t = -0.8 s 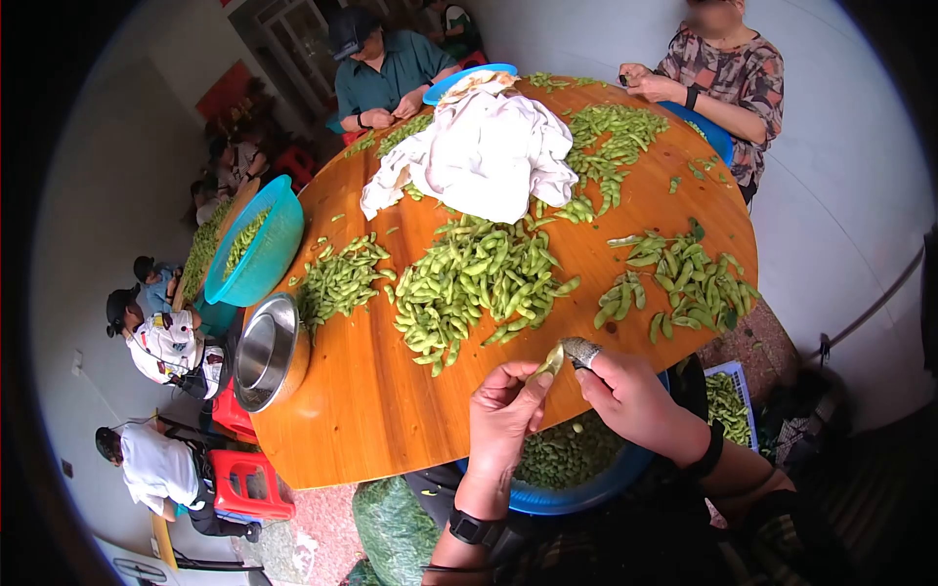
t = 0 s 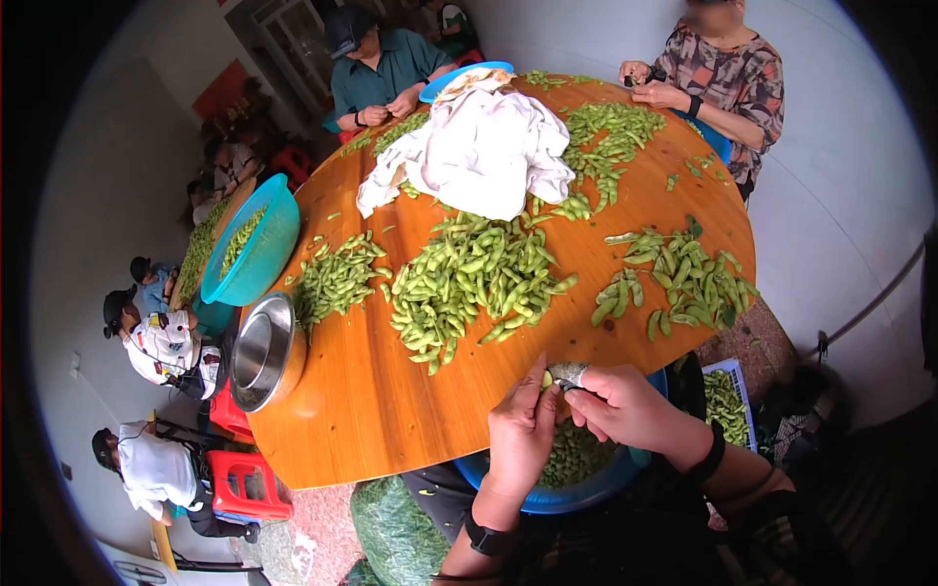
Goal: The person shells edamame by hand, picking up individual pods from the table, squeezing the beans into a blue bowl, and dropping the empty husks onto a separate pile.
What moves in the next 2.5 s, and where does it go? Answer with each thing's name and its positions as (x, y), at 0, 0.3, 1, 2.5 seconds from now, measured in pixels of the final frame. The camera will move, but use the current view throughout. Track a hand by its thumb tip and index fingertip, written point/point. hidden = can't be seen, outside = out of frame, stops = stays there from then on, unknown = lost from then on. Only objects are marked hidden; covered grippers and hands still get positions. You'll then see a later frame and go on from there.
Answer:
green edamame pod: (550, 381) (559, 382) (552, 384) (634, 295)
left hand: (555, 392)/(545, 360) (559, 395)/(549, 362) (540, 378)/(557, 363) (527, 379)/(523, 373)
right hand: (573, 397)/(577, 404) (575, 398)/(579, 408) (575, 388)/(566, 383) (642, 305)/(641, 315)

